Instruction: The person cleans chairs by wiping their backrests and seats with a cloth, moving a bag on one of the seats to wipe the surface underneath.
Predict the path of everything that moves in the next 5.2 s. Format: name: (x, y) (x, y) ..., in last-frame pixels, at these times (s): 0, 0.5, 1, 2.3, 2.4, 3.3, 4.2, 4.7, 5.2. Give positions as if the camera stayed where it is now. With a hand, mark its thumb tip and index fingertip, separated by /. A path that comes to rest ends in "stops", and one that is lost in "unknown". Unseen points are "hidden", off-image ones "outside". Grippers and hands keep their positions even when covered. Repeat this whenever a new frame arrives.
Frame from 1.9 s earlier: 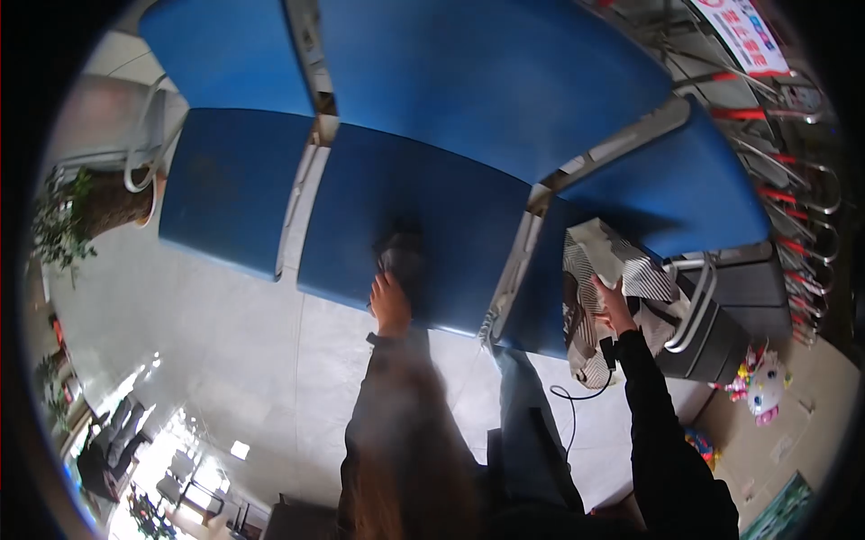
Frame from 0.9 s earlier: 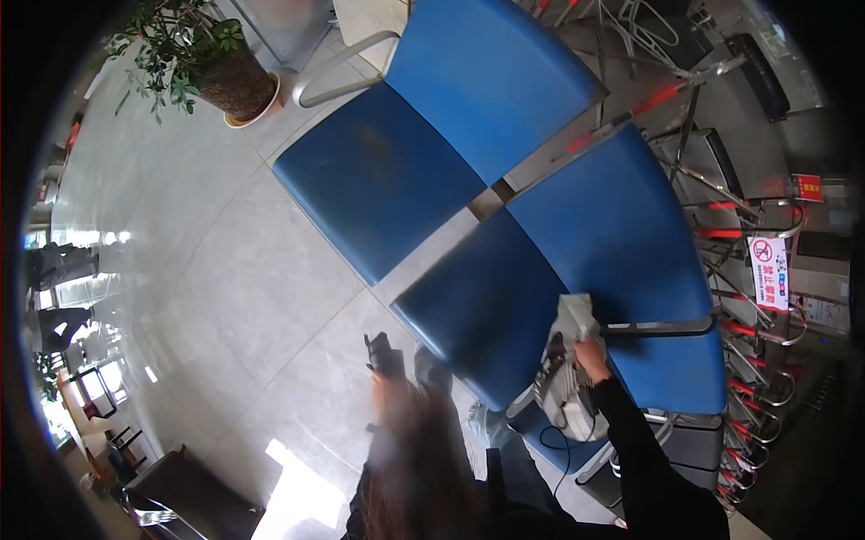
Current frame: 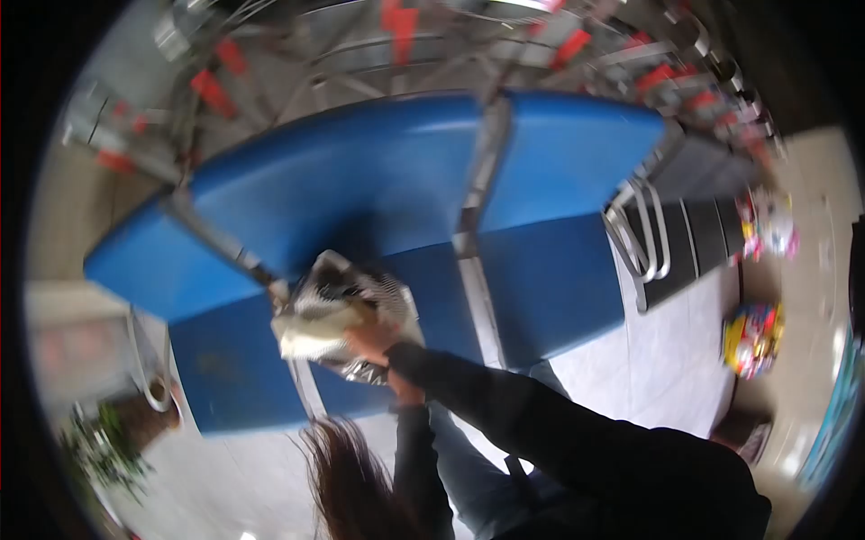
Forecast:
gray-purple cleaning cloth: (532, 333) (611, 258) (591, 249) (597, 239) (599, 264) (609, 312) (588, 272) (576, 280) (578, 279)
checkered tote bag: (346, 321) (389, 311) stops
left hand: (421, 356)/(414, 350) (606, 287)/(614, 268) (598, 270)/(596, 253) (601, 251)/(604, 242) (604, 276)/(607, 272) (606, 315)/(613, 311) (585, 251)/(593, 261) (498, 477)/(477, 435) (617, 155)/(592, 137)
right hand: (356, 345)/(355, 337) (630, 262)/(631, 253) (649, 246)/(659, 232) (643, 252)/(654, 235) (643, 252)/(653, 235) (648, 245)/(655, 232) (599, 274)/(607, 257) (580, 283)/(590, 267) (575, 282)/(595, 270)

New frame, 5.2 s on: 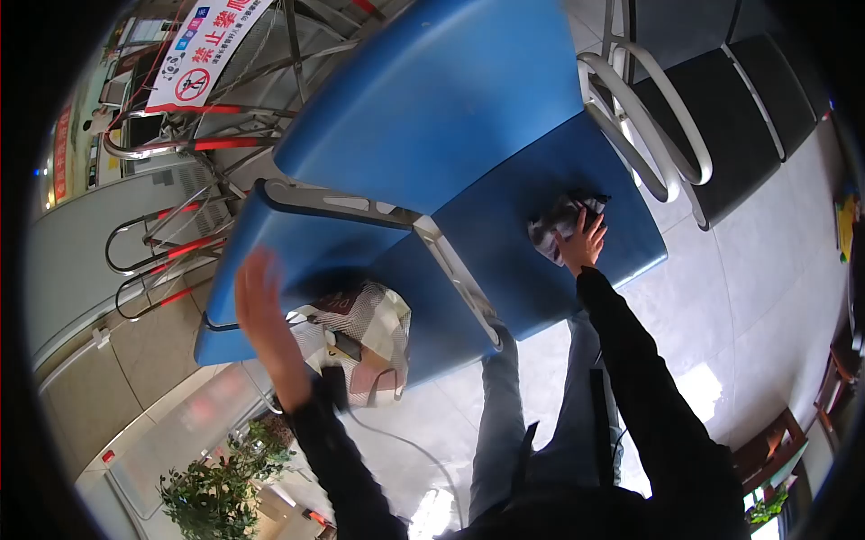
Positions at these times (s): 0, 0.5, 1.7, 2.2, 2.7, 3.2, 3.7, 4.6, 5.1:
gray-purple cleaning cloth: (562, 227) (586, 103) (314, 93) outside (389, 22) (357, 63) (348, 165) (408, 78) (370, 133)
left hand: (244, 285)/(249, 251) (296, 116)/(293, 124) (284, 131)/(289, 133) (280, 130)/(288, 124) (279, 128)/(289, 123) (270, 130)/(272, 124) (238, 196)/(250, 202) stops
right hand: (559, 232)/(585, 207) (601, 98)/(604, 73) (288, 102)/(297, 89) outside (369, 25)/(374, 13) (321, 60)/(342, 57) (359, 173)/(335, 184) (424, 90)/(408, 84) (371, 151)/(349, 144)

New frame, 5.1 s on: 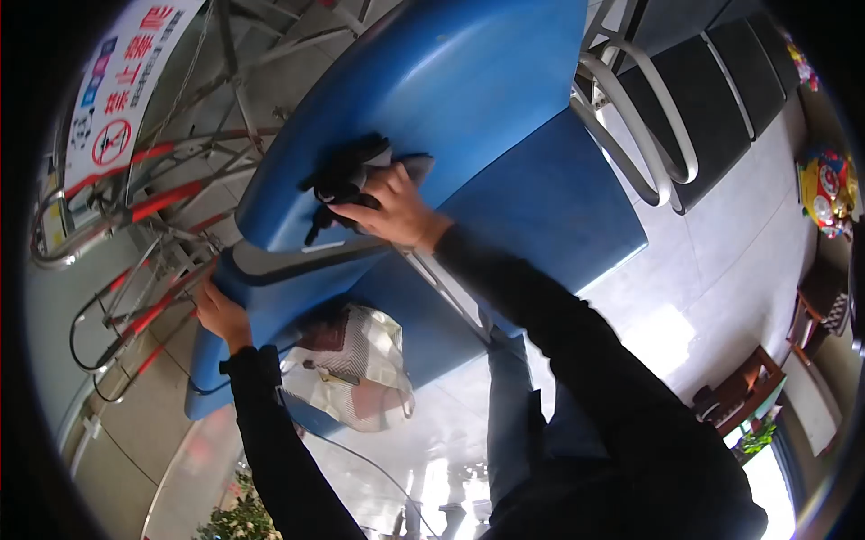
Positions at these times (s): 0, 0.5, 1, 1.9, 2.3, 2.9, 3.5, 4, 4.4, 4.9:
gray-purple cleaning cloth: (358, 182) (434, 86) (548, 51) (292, 210) (515, 38) (516, 59) (521, 12) (561, 25) (553, 94) (544, 86)
left hand: (205, 281)/(209, 267) (205, 281)/(210, 269) (205, 283)/(208, 272) (206, 282)/(210, 270) (208, 280)/(211, 268) (204, 282)/(207, 267) (239, 131)/(257, 162) (232, 141)/(253, 162) (212, 158)/(235, 174) (207, 164)/(225, 174)
right hand: (361, 204)/(337, 204) (422, 109)/(457, 86) (546, 40)/(559, 26) (283, 236)/(287, 235) (503, 38)/(506, 7) (514, 51)/(537, 18) (476, 42)/outside (550, 33)/(594, 21) (540, 95)/(574, 77) (544, 77)/(578, 56)

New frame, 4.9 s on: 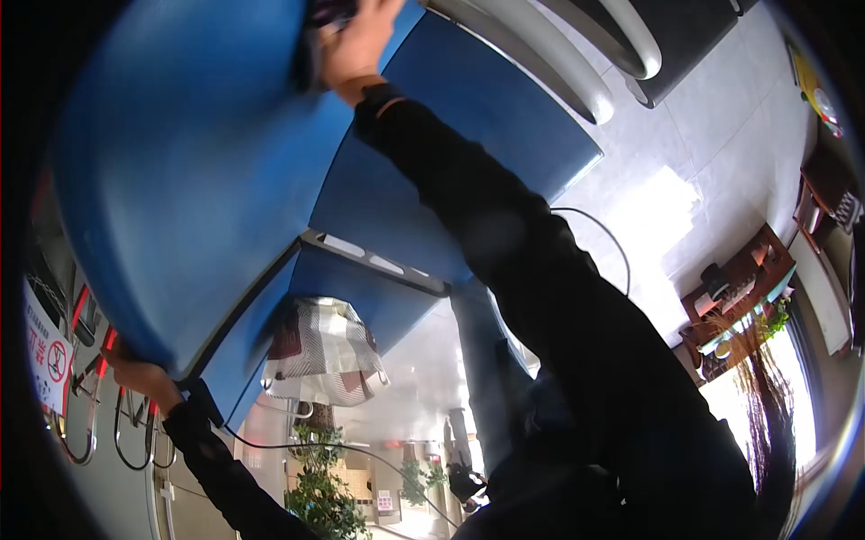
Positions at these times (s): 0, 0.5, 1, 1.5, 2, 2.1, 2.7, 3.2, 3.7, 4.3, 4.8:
gray-purple cleaning cloth: (322, 34) (208, 108) (150, 218) (307, 70) (419, 22) (408, 9) (326, 164) (336, 152) (141, 108) (159, 215) (296, 138)
right hand: (322, 17)/outside (205, 67)/outside (173, 197)/(176, 133) (239, 92)/(287, 31) (383, 36)/(421, 26) (357, 26)/(403, 8) (330, 138)/(351, 120) (335, 132)/(365, 118) (144, 157)/(145, 70) (174, 248)/(157, 216) (288, 135)/(319, 107)

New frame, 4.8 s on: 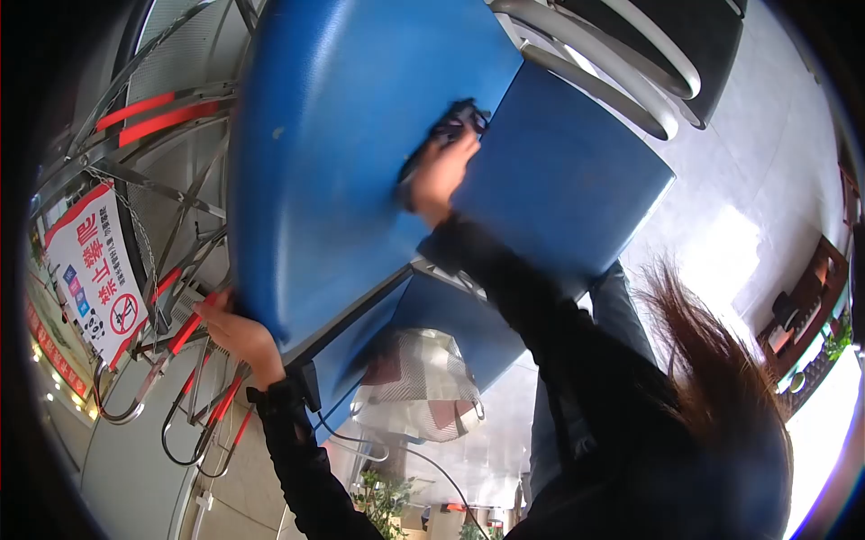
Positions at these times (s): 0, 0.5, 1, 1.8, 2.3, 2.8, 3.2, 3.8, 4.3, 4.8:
gray-purple cleaning cloth: (441, 148) (427, 148) (335, 137) (358, 263) (299, 213) (411, 197) (405, 198) (313, 290) (299, 305) (430, 226)
left hand: (193, 304)/(233, 284) (195, 304)/(231, 285) (193, 303)/(232, 282) (207, 324)/(215, 289) (210, 320)/(204, 286) stops
right hand: (433, 146)/(461, 125) (422, 169)/(424, 148) (334, 205)/(321, 177) (361, 283)/(345, 287) (298, 253)/(287, 236) (406, 204)/(421, 180) (397, 227)/(396, 194) (317, 318)/(307, 314) (301, 346)/(296, 347) (416, 259)/(403, 258)

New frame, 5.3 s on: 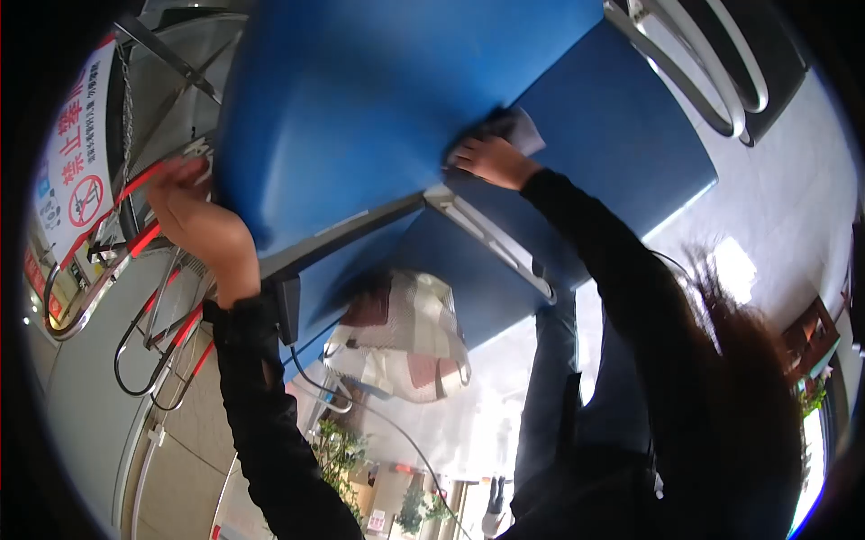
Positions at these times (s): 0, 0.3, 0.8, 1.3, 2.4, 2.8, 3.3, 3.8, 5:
gray-purple cleaning cloth: (493, 138) (448, 126) (513, 128) (429, 161) (580, 16) (429, 196) outside (723, 74) (531, 167)
left hand: (174, 189)/(182, 157) (172, 190)/(181, 158) (172, 186)/(183, 155) (173, 187)/(185, 157) (180, 186)/(193, 158) (180, 187)/(193, 162) (179, 191)/(193, 168) (177, 206)/(184, 177) (169, 204)/(180, 185)
right hand: (466, 168)/(451, 162) (449, 155)/(433, 142) (498, 146)/(485, 134) (423, 173)/(440, 134) (596, 8)/outside (447, 160)/(457, 151) outside (726, 103)/(718, 55) (522, 170)/(523, 156)

